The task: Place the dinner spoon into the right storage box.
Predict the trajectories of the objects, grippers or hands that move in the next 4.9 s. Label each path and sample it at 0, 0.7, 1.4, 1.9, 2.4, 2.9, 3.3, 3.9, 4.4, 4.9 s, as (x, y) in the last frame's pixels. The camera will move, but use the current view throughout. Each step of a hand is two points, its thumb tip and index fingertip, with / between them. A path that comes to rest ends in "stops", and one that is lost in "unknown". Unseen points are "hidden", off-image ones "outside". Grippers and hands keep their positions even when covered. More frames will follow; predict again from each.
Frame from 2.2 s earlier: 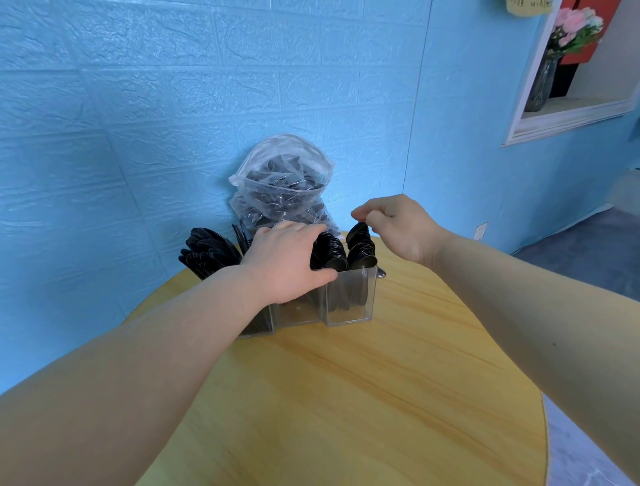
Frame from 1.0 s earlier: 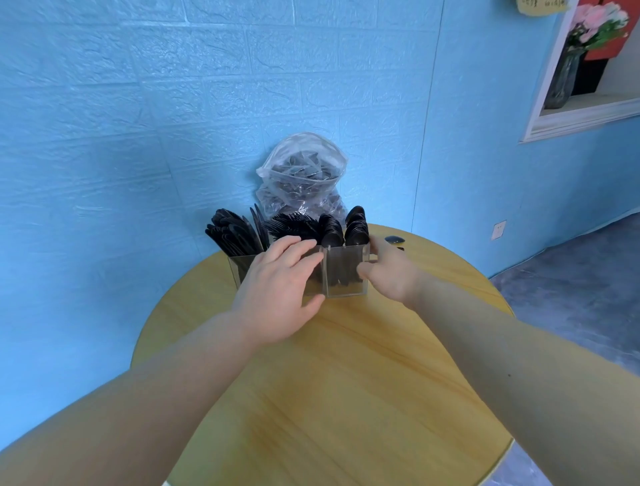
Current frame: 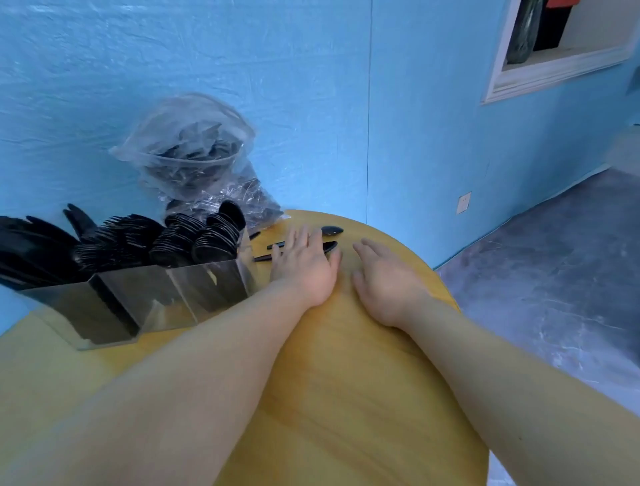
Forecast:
clear box of black spoons: (208, 269) (208, 269) (196, 290) (127, 363) (34, 390) (53, 358) stops
black plastic spoon: (320, 233) (329, 286) (296, 323) (247, 379) (247, 379) (247, 379) (296, 274) (308, 284) (287, 445) outside
black plastic spoon: (295, 253) (326, 311) (226, 389) (226, 389) (226, 389) (226, 389) (294, 286) (300, 291) outside outside
black plastic spoon: hidden hidden hidden hidden (208, 262) (208, 262) (208, 262) (236, 271) (227, 365) outside
left hand: (337, 245)/(317, 225) (349, 305)/(327, 270) (197, 329)/(177, 270) (130, 403)/(106, 340) (29, 445)/(9, 371) (257, 338)/(231, 276) (281, 248)/(261, 224) (293, 271)/(289, 253) (275, 371)/(294, 357) outside/(145, 435)
right hand: (354, 265)/(354, 238) (364, 276)/(350, 252) (218, 300)/(254, 233) (153, 374)/(203, 282) (75, 419)/(130, 310) (291, 335)/(317, 278) (309, 282)/(324, 256) (330, 281)/(331, 266) (350, 379)/(327, 358) (259, 454)/(244, 418)

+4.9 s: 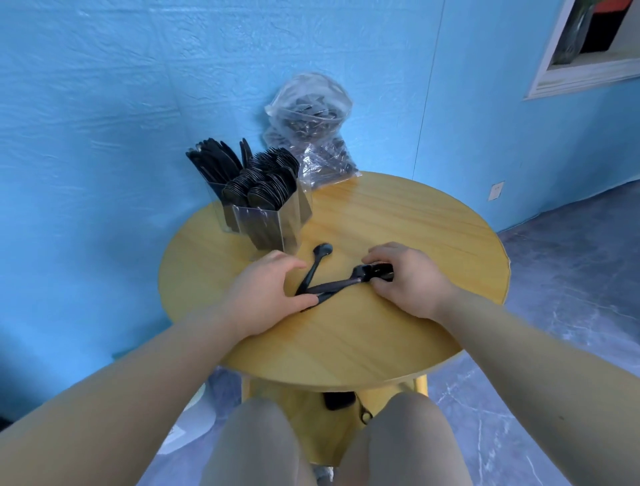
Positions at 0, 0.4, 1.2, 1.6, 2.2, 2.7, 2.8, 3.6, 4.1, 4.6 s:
black plastic spoon: (340, 286) (340, 286) (325, 282) (321, 271) (296, 269) (252, 282) (238, 287) (87, 295) (81, 457) outside
black plastic spoon: (345, 283) (345, 280) (323, 268) (314, 265) (280, 272) (236, 293) (224, 296) (65, 283) (58, 453) outside
left hand: (318, 294)/(310, 262) (328, 290)/(320, 259) (298, 271)/(317, 269) (281, 258)/(302, 253) (279, 269)/(294, 262) (237, 277)/(260, 268) (225, 283)/(245, 273) (95, 306)/(110, 297) (85, 468)/(99, 454) outside
right hand: (374, 277)/(362, 262) (375, 274)/(371, 263) (359, 266)/(346, 240) (358, 258)/(348, 253) (324, 261)/(316, 257) (273, 270)/(264, 272) (259, 272)/(251, 273) (128, 283)/(116, 283) (127, 432)/(114, 432) outside

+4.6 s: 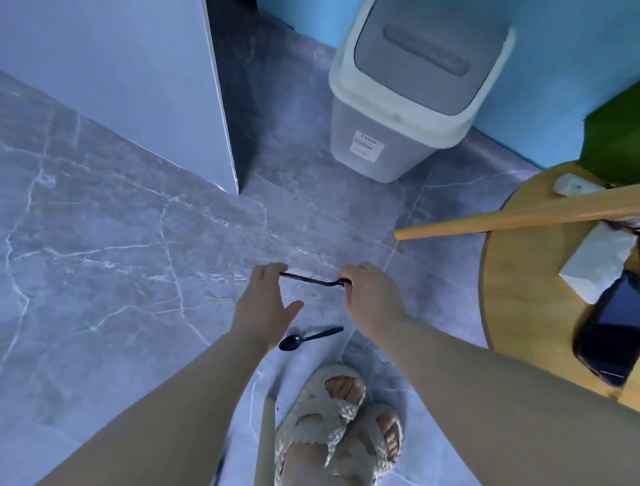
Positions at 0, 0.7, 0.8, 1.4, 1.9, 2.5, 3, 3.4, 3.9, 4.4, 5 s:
black plastic spoon: (320, 282) (336, 288) (337, 275) hidden hidden hidden hidden hidden hidden hidden hidden
black plastic spoon: (320, 282) (336, 288) (337, 275) hidden hidden hidden hidden hidden hidden hidden hidden
black plastic spoon: (308, 338) (311, 311) (308, 295) hidden hidden hidden hidden hidden hidden hidden hidden
left hand: (301, 300)/(287, 267) (290, 312)/(290, 317) (287, 295)/(290, 296) unknown
right hand: (353, 283)/(339, 278) (358, 291)/(352, 289) (361, 280)/(356, 277) unknown

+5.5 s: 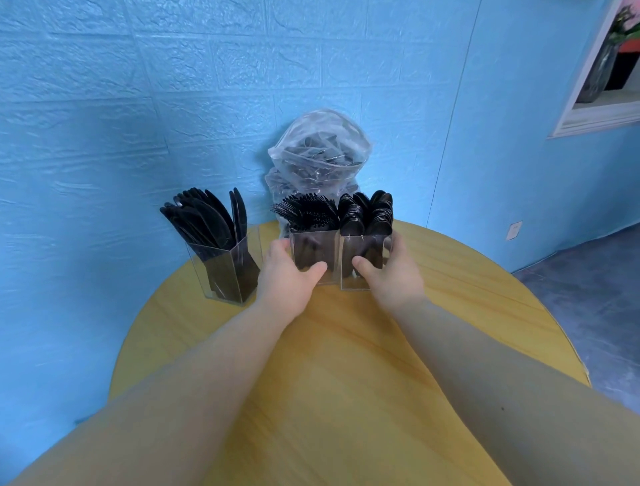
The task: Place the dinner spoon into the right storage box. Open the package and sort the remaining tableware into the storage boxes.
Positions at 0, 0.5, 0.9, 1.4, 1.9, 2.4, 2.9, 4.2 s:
clear box of black spoons: (365, 248) (389, 266) (394, 266) (391, 264) stops
clear box of black forks: (312, 243) (331, 265) (331, 270) stops
clear box of black knives: (220, 253) (220, 253) (222, 250) (241, 255) (269, 262) (270, 271) stops
left hand: (321, 260)/(286, 239) (337, 282)/(310, 262) (266, 272)/(201, 255) (279, 281)/(220, 260) (307, 286)/(256, 266) (287, 270)/(206, 213) (303, 144)/(306, 121) (322, 141)/(321, 114)
right hand: (356, 256)/(381, 229) (362, 284)/(399, 255) (346, 298)/(406, 259) (348, 290)/(408, 257) (350, 289)/(403, 259) (374, 279)/(432, 230) (372, 133)/(369, 126) (349, 135)/(348, 131)

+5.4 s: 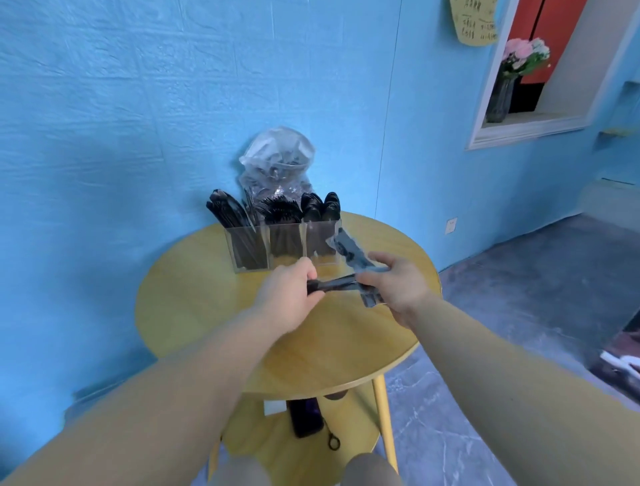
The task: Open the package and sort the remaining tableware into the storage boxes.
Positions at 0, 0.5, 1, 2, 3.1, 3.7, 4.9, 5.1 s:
clear plastic cutlery wrapper: (338, 285) (296, 292) (275, 296) (281, 300) (285, 314) (266, 299) (267, 306) (270, 301)
sealed packet of black cutlery: (356, 263) (335, 270) stops
sealed packet of black cutlery: (356, 259) (349, 284) stops
left hand: (322, 287)/(313, 279) (272, 299)/(270, 286) (257, 293)/(265, 291) (264, 294)/(249, 311) (278, 303)/(262, 321) (255, 288)/(243, 319) (269, 293)/(253, 315) (267, 292)/(254, 311)
right hand: (354, 277)/(366, 257) (326, 291)/(322, 268) (310, 294)/(307, 290) (314, 287)/(308, 287) (298, 297)/(292, 294) (285, 317)/(292, 295) (295, 291)/(300, 289) (300, 290)/(312, 281)

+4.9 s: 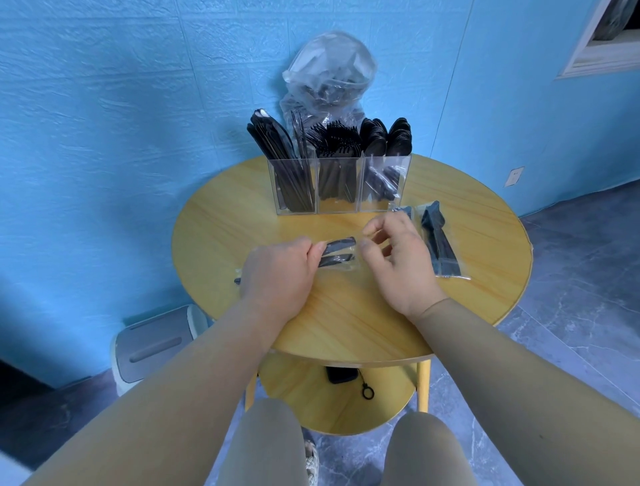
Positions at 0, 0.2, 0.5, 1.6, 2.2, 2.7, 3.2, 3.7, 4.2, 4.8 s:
clear plastic cutlery wrapper: (325, 256) (328, 250) (324, 245) (309, 222) (306, 228) (308, 228) (317, 233) stops
black plastic knife: hidden hidden hidden (315, 221) (337, 222) (420, 169) (349, 162) (342, 174) (327, 167) (293, 98)
black plastic fork: hidden hidden hidden (315, 221) (337, 222) (420, 169) (349, 162) (344, 172) (345, 164) (346, 127)
black plastic spoon: hidden hidden hidden (315, 221) (337, 222) (420, 169) (352, 162) (347, 169) (366, 161) (370, 126)
left hand: (322, 239)/(303, 264) (321, 238)/(304, 260) (315, 235)/(305, 247) (248, 217)/(259, 217) (237, 221)/(243, 226) (245, 211)/(239, 219) (327, 136)/(326, 137) (335, 130)/(334, 148) (333, 110)/(344, 125) (280, 47)/(282, 66)
right hand: (356, 239)/(363, 237) (361, 239)/(378, 229) (377, 222)/(373, 219) (363, 209)/(362, 207) (384, 210)/(388, 210) (481, 172)/(483, 172) (397, 200)/(400, 190) (364, 233)/(368, 219) (368, 110)/(367, 120) (378, 79)/(374, 74)

